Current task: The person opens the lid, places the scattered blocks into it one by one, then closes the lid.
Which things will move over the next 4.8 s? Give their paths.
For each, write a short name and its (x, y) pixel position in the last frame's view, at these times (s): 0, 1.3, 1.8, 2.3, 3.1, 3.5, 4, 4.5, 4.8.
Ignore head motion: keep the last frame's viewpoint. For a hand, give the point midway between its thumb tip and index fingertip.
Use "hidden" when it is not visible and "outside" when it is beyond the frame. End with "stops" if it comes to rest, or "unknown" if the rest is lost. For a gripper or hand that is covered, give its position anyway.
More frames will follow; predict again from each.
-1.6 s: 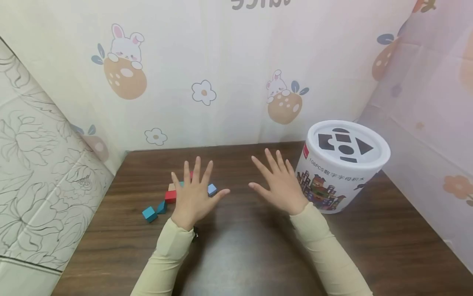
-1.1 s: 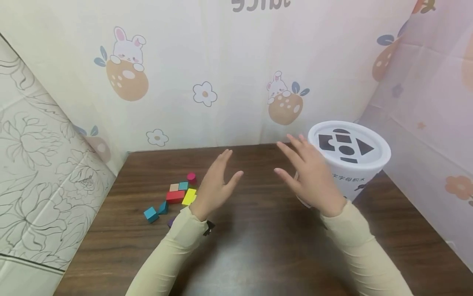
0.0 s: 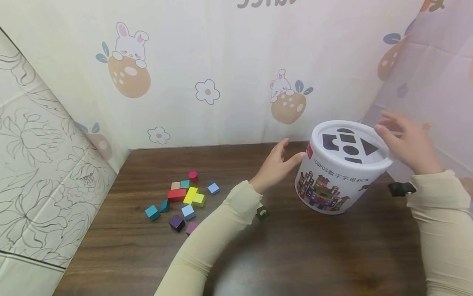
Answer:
white toy block bucket: (336, 180) (337, 179) (337, 179) (339, 180) (339, 180) (337, 180) (330, 176) (306, 179) (288, 190)
white shape-sorter lid: (352, 146) (352, 146) (352, 146) (352, 146) (352, 146) (352, 146) (344, 145) (318, 147) (298, 156)
left hand: (304, 145) (332, 144) (332, 144) (332, 144) (333, 145) (332, 145) (323, 145) (294, 143) (277, 146)
right hand: (388, 118) (377, 144) (378, 124) (386, 111) (366, 103) (355, 110) (344, 110) (318, 112) (297, 122)

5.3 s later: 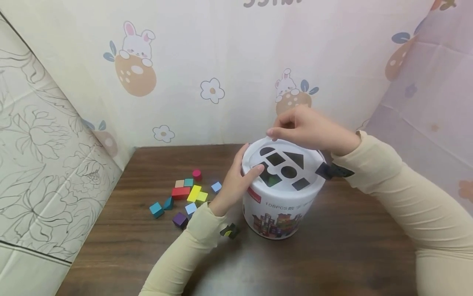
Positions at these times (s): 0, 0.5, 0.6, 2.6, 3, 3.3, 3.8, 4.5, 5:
right hand: (280, 138) (279, 135) (283, 131) (301, 153) (313, 138) (312, 158) (302, 199) stops

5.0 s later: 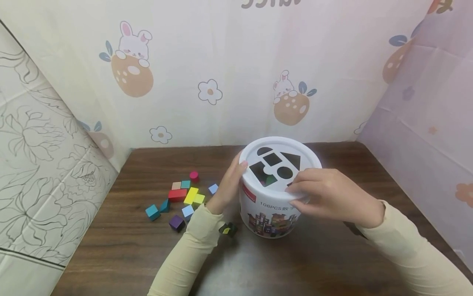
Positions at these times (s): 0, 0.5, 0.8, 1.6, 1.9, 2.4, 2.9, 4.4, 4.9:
white shape-sorter lid: (280, 168) (281, 168) (281, 168) (286, 149) (311, 135) (343, 122) (344, 139) hidden hidden
right hand: (298, 199) (299, 199) (298, 199) (319, 167) (344, 144) (388, 116) (388, 129) unknown

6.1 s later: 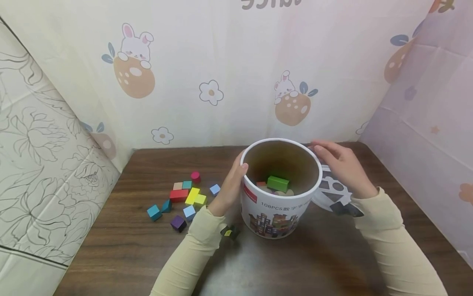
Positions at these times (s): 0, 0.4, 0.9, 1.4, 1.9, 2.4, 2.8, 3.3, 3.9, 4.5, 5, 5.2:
teal cube block: (154, 213) (154, 213) (154, 213) (154, 213) (154, 213) (154, 213) (155, 208) (158, 198) (198, 167) (261, 159) (287, 163) (288, 166)

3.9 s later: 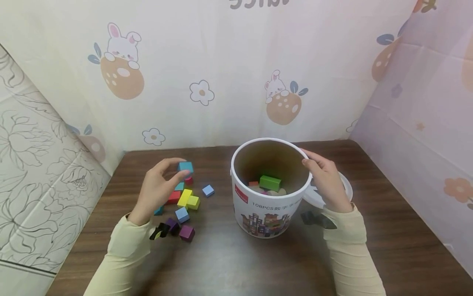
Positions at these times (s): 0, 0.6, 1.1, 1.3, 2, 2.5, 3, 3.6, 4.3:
teal cube block: (186, 169) (248, 160) (275, 163) (276, 166) hidden hidden hidden hidden hidden
magenta cube block: (187, 234) (187, 234) (187, 234) (187, 234) (187, 234) (187, 234) (187, 234) (186, 232) (198, 203)
left hand: (193, 168) (257, 160) (288, 165) (289, 169) (277, 166) (225, 170) (205, 220) (191, 237) (207, 207)

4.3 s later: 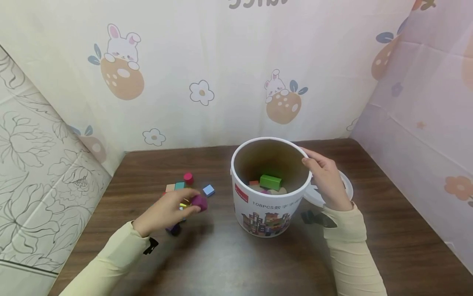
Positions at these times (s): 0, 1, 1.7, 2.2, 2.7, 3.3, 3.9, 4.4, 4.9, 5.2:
magenta cube block: (199, 202) (246, 146) (279, 151) (252, 185) stops
dark purple cube block: (174, 229) (174, 229) (174, 229) (174, 229) (174, 229) (174, 229) (171, 224) (170, 223) (168, 216) (172, 197)
left hand: (207, 206) (254, 148) (288, 154) (285, 159) (258, 157) (204, 196) (181, 225) (178, 229) (177, 218) (181, 198)

